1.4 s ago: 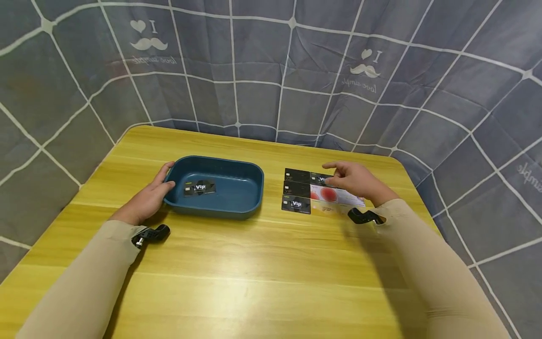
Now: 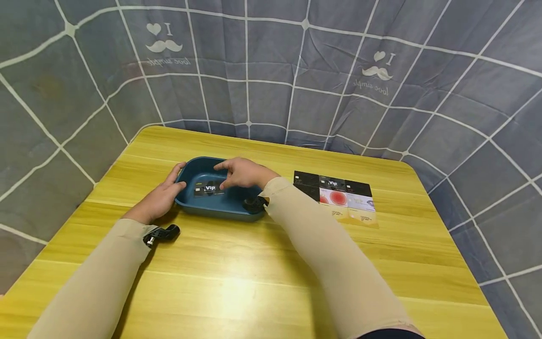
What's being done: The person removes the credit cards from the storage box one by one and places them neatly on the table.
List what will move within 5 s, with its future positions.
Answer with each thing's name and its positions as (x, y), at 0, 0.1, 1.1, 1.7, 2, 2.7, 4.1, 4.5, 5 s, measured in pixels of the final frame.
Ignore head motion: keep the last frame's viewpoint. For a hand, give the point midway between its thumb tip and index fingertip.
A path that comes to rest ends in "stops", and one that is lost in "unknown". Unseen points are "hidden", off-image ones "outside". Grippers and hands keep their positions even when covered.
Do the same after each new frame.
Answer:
black VIP credit card: (209, 188) (209, 188) (209, 190) (207, 183) (206, 183) (204, 183) (200, 185) stops

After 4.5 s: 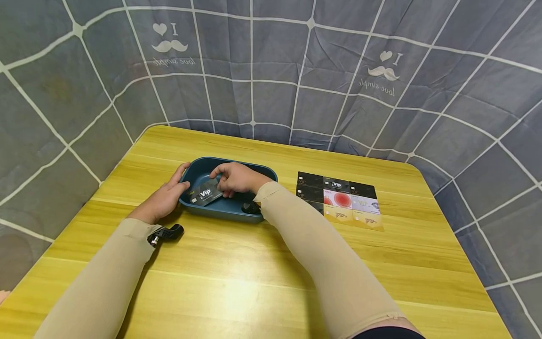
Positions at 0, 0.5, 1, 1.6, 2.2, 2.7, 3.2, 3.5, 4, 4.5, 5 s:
black VIP credit card: (205, 193) (204, 194) (207, 191) (226, 179) (270, 165) (327, 160) (376, 170) (393, 179) (397, 188) (394, 191) (392, 193)
right hand: (211, 182) (210, 186) (213, 182) (231, 170) (277, 159) (334, 156) (384, 167) (403, 176) (409, 188) (406, 192) (404, 193)

